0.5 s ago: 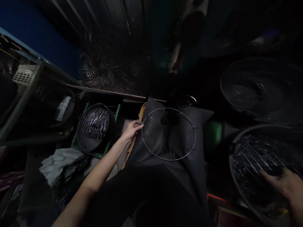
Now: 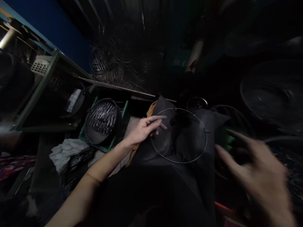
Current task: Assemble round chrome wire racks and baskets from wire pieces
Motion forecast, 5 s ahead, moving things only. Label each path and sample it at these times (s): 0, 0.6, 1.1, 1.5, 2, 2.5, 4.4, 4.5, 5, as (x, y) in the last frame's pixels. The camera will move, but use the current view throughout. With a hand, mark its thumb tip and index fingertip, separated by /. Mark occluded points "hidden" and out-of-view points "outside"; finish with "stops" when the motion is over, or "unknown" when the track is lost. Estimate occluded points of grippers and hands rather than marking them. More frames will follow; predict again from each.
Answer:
round chrome wire grill with parallel bars: hidden (185, 130) (180, 133) (181, 130) (178, 137) (181, 137) (183, 136) stops
left hand: (160, 121)/(164, 118) (165, 116)/(170, 115) (166, 113)/(168, 114) (164, 109)/(163, 107) (163, 119)/(160, 116) (166, 119)/(163, 115) (161, 131)/(161, 131) stops

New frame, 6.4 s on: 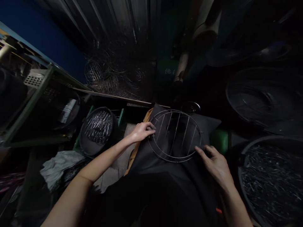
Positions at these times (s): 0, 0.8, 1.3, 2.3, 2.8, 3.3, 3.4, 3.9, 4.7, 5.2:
chrome wire ring with short prongs: (174, 136) (175, 137) (175, 136) (175, 136) (176, 135) (175, 136) (176, 136) (175, 136) (172, 125) (165, 112)
round chrome wire grill with parallel bars: (176, 134) (177, 135) (176, 135) (176, 135) (177, 135) (176, 135) (177, 136) (176, 136) (173, 126) (165, 112)
left hand: (155, 131)/(154, 131) (156, 130)/(154, 133) (157, 131)/(154, 133) (156, 132)/(155, 132) (156, 133)/(154, 132) (156, 133)/(153, 133) (155, 133)/(153, 133) (156, 132)/(153, 132) (152, 125)/(149, 125) (143, 116)/(141, 117)

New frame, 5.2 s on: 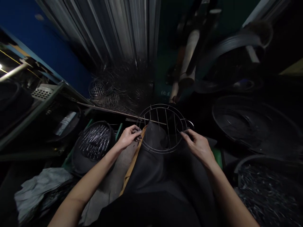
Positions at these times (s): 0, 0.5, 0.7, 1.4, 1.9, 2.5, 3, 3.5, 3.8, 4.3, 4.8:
chrome wire ring with short prongs: (162, 129) (159, 125) (158, 123) (155, 121) (158, 122) (155, 115) (158, 121) (159, 135) (158, 129) (156, 126) (161, 140)
round chrome wire grill with parallel bars: (162, 129) (159, 123) (159, 122) (155, 117) (159, 118) (155, 107) (159, 114) (159, 135) (158, 129) (156, 126) (160, 140)
left hand: (143, 131)/(140, 132) (141, 128)/(137, 129) (141, 126)/(137, 127) (138, 122)/(134, 122) (141, 121)/(137, 121) (140, 106)/(137, 106) (141, 110)/(139, 110) (141, 138)/(138, 138) (140, 132)/(137, 131) (137, 127)/(135, 128) (145, 134)/(142, 133)
right hand: (181, 132)/(182, 137) (177, 124)/(180, 130) (177, 122)/(178, 127) (175, 116)/(177, 117) (178, 116)/(183, 116) (174, 106)/(181, 105) (178, 118)/(184, 118) (180, 138)/(187, 126) (178, 134)/(185, 118) (176, 129)/(180, 115) (193, 137)/(188, 131)

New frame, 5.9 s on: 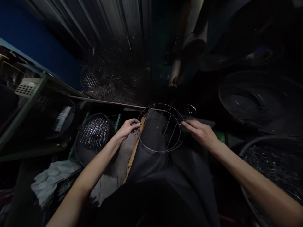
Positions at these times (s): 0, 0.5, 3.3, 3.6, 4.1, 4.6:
chrome wire ring with short prongs: (160, 129) (164, 131) (166, 137) stops
round chrome wire grill with parallel bars: (160, 130) (161, 132) (168, 133) stops
left hand: (142, 125)/(139, 125) (145, 124)/(142, 124) (148, 120)/(150, 125) (150, 127)/(150, 127) stops
right hand: (191, 127)/(181, 124) (194, 133)/(183, 129) unknown

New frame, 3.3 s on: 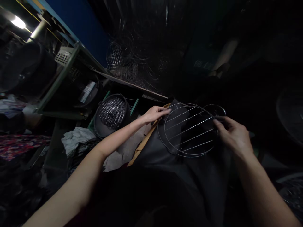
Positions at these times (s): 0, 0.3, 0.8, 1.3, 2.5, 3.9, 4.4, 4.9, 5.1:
chrome wire ring with short prongs: (186, 132) (186, 131) (188, 131) (186, 130) (190, 131) (188, 113) (189, 102) stops
round chrome wire grill with parallel bars: (190, 129) (189, 129) (191, 129) (189, 128) (191, 128) (190, 105) (190, 94) stops
left hand: (171, 109)/(170, 115) (171, 117)/(170, 117) (171, 117)/(168, 118) (171, 116)/(168, 118) (172, 116)/(167, 117) (169, 87)/(162, 90) (171, 75)/(164, 79) (169, 77)/(163, 79) (169, 78)/(163, 80)

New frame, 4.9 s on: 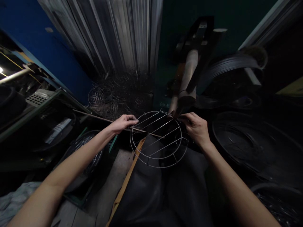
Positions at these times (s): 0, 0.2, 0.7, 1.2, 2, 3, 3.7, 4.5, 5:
chrome wire ring with short prongs: (159, 142) (159, 141) (159, 142) (159, 141) (158, 139) (161, 147) (159, 146) (175, 186) (174, 207)
round chrome wire grill with parallel bars: (157, 135) (158, 135) (158, 135) (158, 134) (158, 132) (161, 139) (159, 139) (180, 173) (177, 194)
left hand: (140, 122)/(137, 123) (140, 123)/(137, 123) (140, 124)/(137, 125) (140, 123)/(136, 124) (141, 121)/(137, 122) (143, 128)/(139, 129) (141, 130)/(137, 130) (145, 177)/(145, 178) (144, 199)/(145, 200)
right hand: (181, 118)/(178, 119) (181, 117)/(179, 119) (182, 118)/(178, 120) (180, 118)/(178, 119) (180, 117)/(177, 119) (191, 140)/(185, 134) (191, 146)/(185, 143) (215, 220)/(205, 202) outside/(204, 217)

